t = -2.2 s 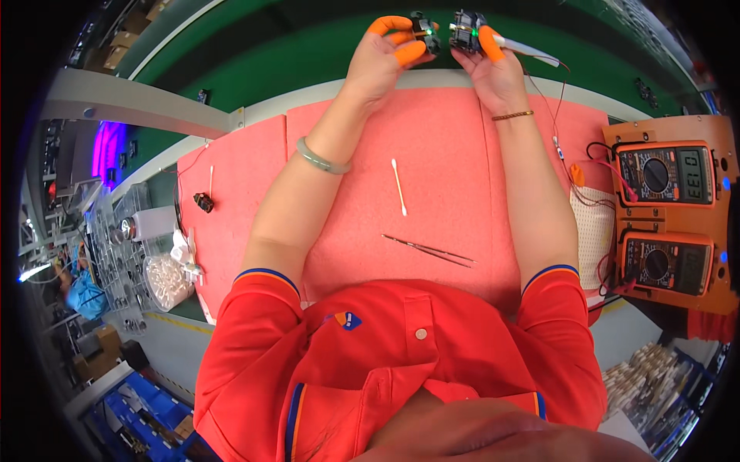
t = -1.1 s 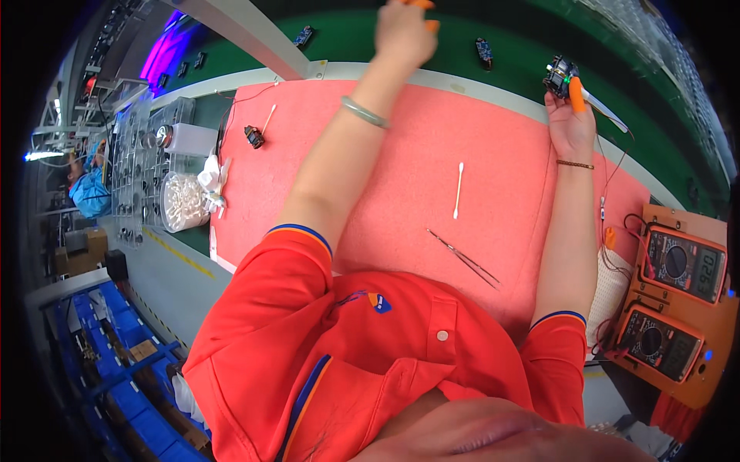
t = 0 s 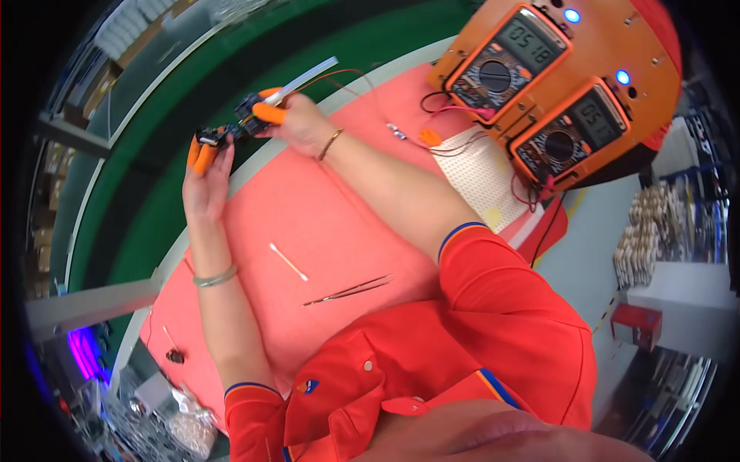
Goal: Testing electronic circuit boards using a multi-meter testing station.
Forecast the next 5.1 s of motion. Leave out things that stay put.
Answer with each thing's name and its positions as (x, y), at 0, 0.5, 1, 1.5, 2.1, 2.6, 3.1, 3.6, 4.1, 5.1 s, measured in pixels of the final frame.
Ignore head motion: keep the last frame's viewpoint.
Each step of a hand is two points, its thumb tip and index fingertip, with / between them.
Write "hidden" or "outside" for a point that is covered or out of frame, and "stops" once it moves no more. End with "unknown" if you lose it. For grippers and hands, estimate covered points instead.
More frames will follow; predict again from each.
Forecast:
test clamp with white tube and wires: (259, 107) (257, 106) (256, 106) (254, 110) (264, 126) (256, 113) (265, 110) (263, 119) (278, 93) (261, 111)
small black circuit board module: (249, 113) (247, 117) (239, 134) hidden hidden hidden hidden hidden (210, 140) (209, 159)
small black circuit board module: (212, 136) (227, 136) (206, 147) (211, 147) (209, 151) (205, 153) (213, 148) (222, 147) (253, 113) (249, 122)
left hand: (204, 151)/(207, 132) (222, 144)/(225, 130) (220, 141)/(226, 128) (229, 138)/(228, 126) (237, 147)/(233, 127) (224, 145)/(219, 124) (236, 145)/(237, 131) (235, 146)/(237, 133) (222, 140)/(206, 123) (200, 155)/(189, 148)
right hand: (260, 107)/(256, 98) (259, 107)/(257, 97) (256, 107)/(250, 100) (257, 108)/(249, 104) (260, 110)/(247, 127) (260, 105)/(250, 111) (272, 97)/(254, 109) (273, 105)/(256, 115) (278, 90)/(272, 87) (258, 107)/(255, 103)

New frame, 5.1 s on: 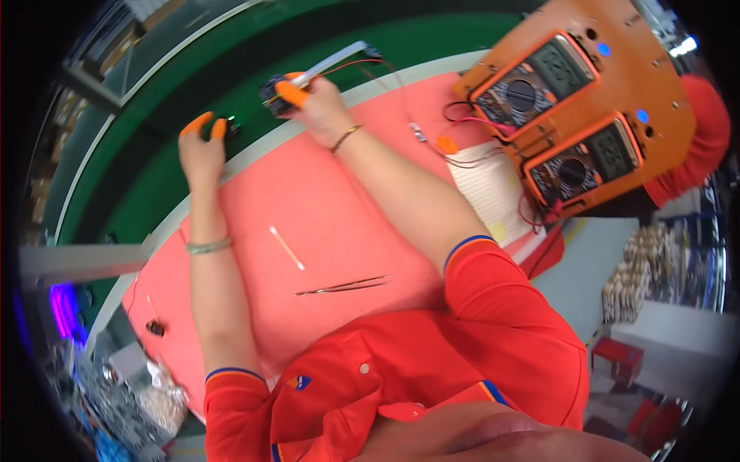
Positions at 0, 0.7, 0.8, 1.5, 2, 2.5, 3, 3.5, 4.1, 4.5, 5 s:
test clamp with white tube and wires: (286, 90) (266, 98) (267, 95) (312, 74) (312, 74) (320, 66) (296, 80) (304, 70) (279, 81) stops
small black circuit board module: (230, 126) (230, 126) (230, 126) (230, 126) (230, 126) (230, 126) (258, 99) (257, 94) (275, 83) stops
small black circuit board module: (275, 97) (246, 108) (235, 110) (193, 135) (200, 122) (272, 95) stops
left hand: (214, 124)/(204, 116) (258, 115)/(249, 98) (257, 111)/(247, 95) (221, 111)/(229, 86) (216, 109)/(223, 95) (285, 93)/(261, 72) (292, 111)/(264, 75) (300, 105)/(267, 67) (261, 98)/(258, 85) stops
right hand: (283, 85)/(281, 81) (266, 103)/(264, 93) (268, 101)/(267, 91) (320, 68)/(314, 68) (318, 68)/(313, 69) (325, 63)/(320, 61) (303, 74)/(298, 74) (316, 60)/(290, 69) (281, 84)/(279, 75) (277, 93)/(274, 79) (274, 94)/(274, 81)

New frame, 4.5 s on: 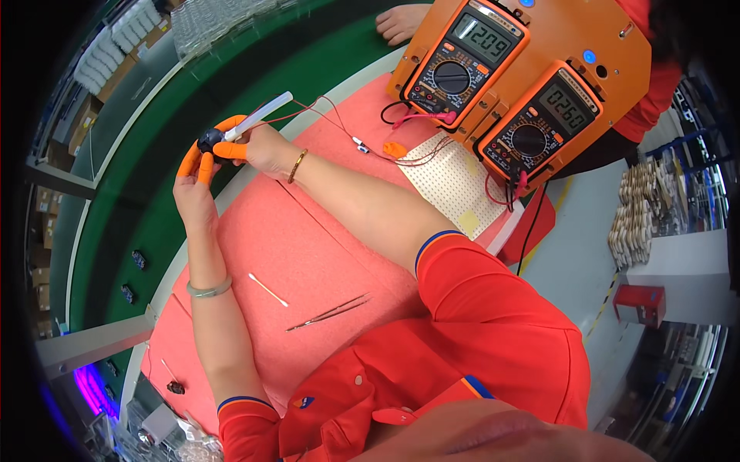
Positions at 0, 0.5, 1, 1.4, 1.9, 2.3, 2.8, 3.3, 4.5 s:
test clamp with white tube and wires: (215, 139) (215, 140) (212, 133) (253, 108) (254, 111) (246, 117) (199, 182) (210, 162) (221, 140)
small black circuit board module: (208, 144) (207, 145) (200, 146) (187, 156) (209, 171) (276, 105) stops
small black circuit board module: (139, 259) (139, 259) (139, 259) (139, 259) (139, 259) (155, 220) (184, 196) (187, 194) (212, 143)
small black circuit board module: (127, 293) (127, 293) (127, 293) (127, 293) (127, 293) (127, 293) (127, 293) (127, 293) (149, 205)
left hand: (207, 157)/(202, 144) (205, 156)/(201, 143) (201, 154)/(198, 140) (190, 156)/(194, 132) (211, 155)/(203, 156) (168, 211)/(157, 203) (185, 168)/(200, 161) (190, 168)/(205, 173) (150, 208)/(147, 207)
right hand: (219, 150)/(214, 136) (217, 152)/(214, 138) (220, 142)/(218, 127) (259, 110)/(254, 101) (257, 110)/(253, 106) (249, 116)/(243, 111) (211, 190)/(198, 174) (216, 171)/(211, 155) (217, 152)/(218, 136)

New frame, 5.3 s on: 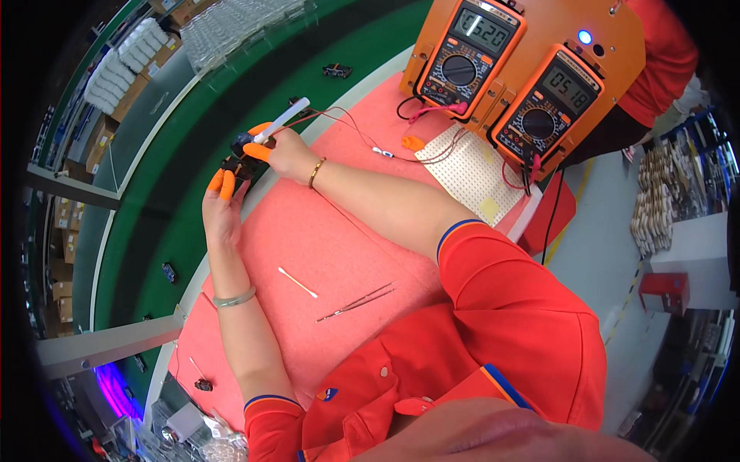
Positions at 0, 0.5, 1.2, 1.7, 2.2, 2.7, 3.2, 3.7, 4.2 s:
test clamp with white tube and wires: (245, 144) (260, 135) (251, 152) (266, 125) (272, 122) (268, 127) (255, 137) (255, 137) (247, 146)
small black circuit board module: (249, 159) hidden hidden (232, 160) (248, 154) (248, 161) stops
small black circuit board module: (234, 167) (214, 185) (217, 187) (231, 159) (245, 151) (240, 155) (246, 144) (247, 144) hidden
small black circuit board module: (169, 271) (169, 271) (169, 271) (169, 271) (169, 271) (182, 242) (215, 177) (232, 173) (222, 174)
left hand: (226, 175)/(231, 164) (226, 169)/(232, 161) (238, 169)/(234, 163) (229, 186)/(208, 161) (232, 164)/(231, 154) (185, 230)/(190, 210) (231, 179)/(225, 172) (233, 180)/(229, 168) (242, 174)/(243, 167)
right hand: (247, 150)/(248, 140) (260, 138)/(255, 138) (254, 148)/(249, 142) (266, 119)/(259, 115) (273, 120)/(266, 117) (268, 123)/(260, 121) (257, 139)/(255, 127) (253, 140)/(252, 128) (249, 146)/(247, 140)

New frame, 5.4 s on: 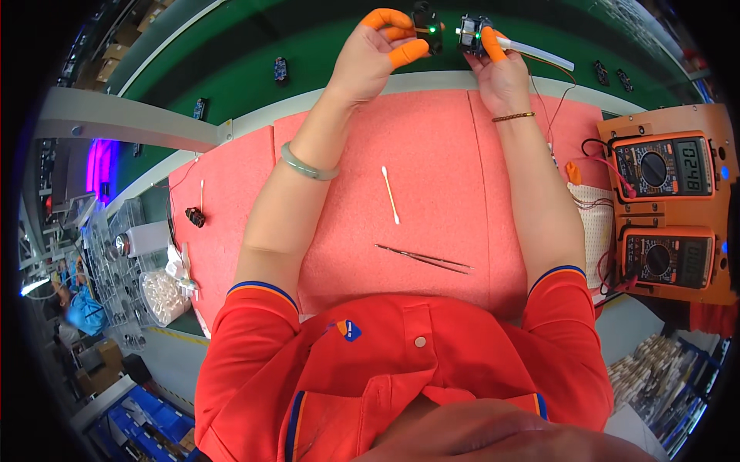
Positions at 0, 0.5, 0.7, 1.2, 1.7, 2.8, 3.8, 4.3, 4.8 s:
test clamp with white tube and wires: (484, 37) (474, 37) (475, 38) (468, 42) (453, 35) (442, 38) (466, 43) (465, 45) (456, 45)
small black circuit board module: (428, 29) (416, 32) (392, 46) (546, 60) stops
small black circuit board module: (471, 33) (460, 36) (460, 37) (455, 40) (443, 36) hidden (382, 45) (393, 49) (393, 49)
small black circuit board module: (280, 69) (280, 69) (280, 69) (316, 54) (484, 39) (434, 40) (445, 44) (451, 44) (467, 44)
small black circuit board module: (200, 109) (200, 109) (200, 109) (200, 109) (200, 109) (200, 109) (200, 109) (279, 64) (352, 28)
left hand: (421, 40)/(421, 29) (404, 31)/(412, 21) (392, 54)/(386, 48) (295, 59)/(307, 46) (404, 42)/(411, 35) (415, 53)/(416, 43) (383, 52)/(372, 44) (270, 76)/(284, 63) (326, 33)/(319, 24)
right hand: (489, 33)/(484, 26) (481, 37)/(478, 31) (479, 37)/(475, 31) (471, 37)/(466, 29) (456, 36)/(459, 29) (449, 38)/(445, 28) (471, 40)/(467, 30) (469, 40)/(468, 30) (456, 36)/(458, 30)

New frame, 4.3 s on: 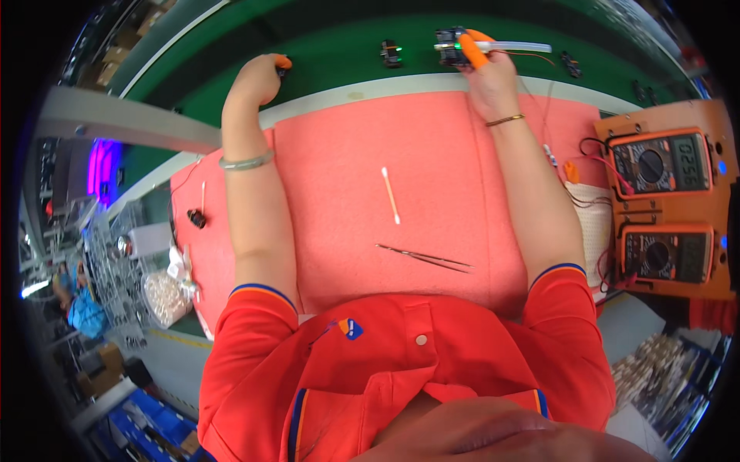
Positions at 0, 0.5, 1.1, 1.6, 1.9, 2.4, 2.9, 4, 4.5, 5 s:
test clamp with white tube and wires: (462, 47) (454, 47) (439, 47) (433, 48) (441, 43) (469, 41) (469, 40) (452, 44) (453, 44) (432, 50)
small black circuit board module: (449, 46) (453, 45) hidden hidden hidden (404, 25) (370, 49) (419, 51) (419, 51) hidden
small black circuit board module: (281, 67) (320, 39) (420, 48) (412, 49) (426, 43) (455, 37) (450, 41) (444, 38) hidden hidden
small black circuit board module: hidden (197, 103) (197, 103) (197, 103) (197, 103) (197, 103) (197, 103) (408, 39) (416, 45) (409, 54)
left hand: (271, 80)/(285, 66) (326, 36)/(319, 28) (412, 53)/(417, 49) (399, 43)/(404, 39) (404, 42)/(407, 37) (392, 30)/(388, 10) (379, 59)/(359, 41) (377, 42)/(376, 31) (400, 48)/(402, 43) (402, 46)/(404, 44)
right hand: (467, 43)/(466, 33) (454, 38)/(456, 33) (441, 43)/(442, 38) (437, 48)/(440, 38) (443, 46)/(439, 40) (475, 41)/(472, 34) (471, 41)/(466, 35) (456, 36)/(453, 36) (454, 39)/(445, 38) (431, 51)/(433, 39)

